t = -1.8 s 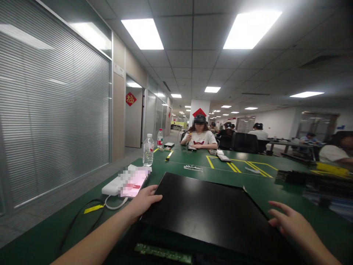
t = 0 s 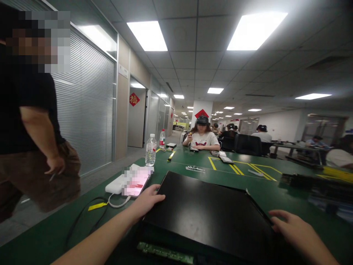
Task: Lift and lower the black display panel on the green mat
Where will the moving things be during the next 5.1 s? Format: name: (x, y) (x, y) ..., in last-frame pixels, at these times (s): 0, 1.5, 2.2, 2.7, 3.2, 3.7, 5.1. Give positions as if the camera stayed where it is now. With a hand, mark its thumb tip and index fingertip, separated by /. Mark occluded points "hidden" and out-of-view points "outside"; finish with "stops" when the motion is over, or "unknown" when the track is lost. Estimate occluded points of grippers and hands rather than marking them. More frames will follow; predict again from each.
left hand: (170, 197)/(166, 188) (166, 195)/(166, 189) (161, 200)/(165, 194) (162, 197)/(165, 198) (157, 203)/(165, 197) (158, 206)/(168, 195) (150, 203)/(161, 200)

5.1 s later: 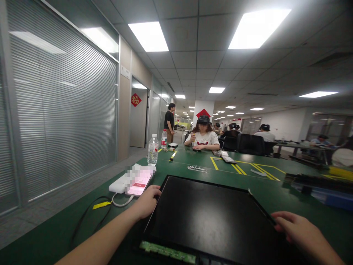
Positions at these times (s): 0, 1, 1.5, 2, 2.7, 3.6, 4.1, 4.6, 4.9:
black display panel: (210, 216) (210, 215) (208, 214) (209, 215) (210, 216) (209, 214) (211, 208) (210, 206) (210, 209)
black monitor frame with green circuit board: (174, 253) (174, 253) (174, 253) (174, 253) (174, 253) (174, 253) (177, 240) (177, 239) (175, 248)
left hand: (153, 202)/(164, 199) (160, 202)/(164, 198) (161, 200)/(165, 197) (155, 200)/(165, 198) (159, 201)/(168, 193) (157, 201)/(167, 189) (162, 191)/(163, 179) (166, 191)/(163, 180) (171, 195)/(169, 191)

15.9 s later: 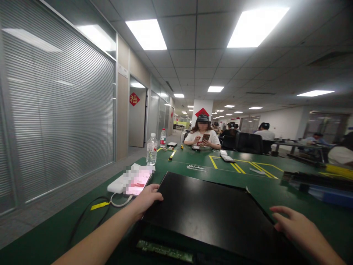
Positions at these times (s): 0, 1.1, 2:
left hand: (164, 199)/(164, 188) (169, 198)/(164, 189) (171, 196)/(165, 187)

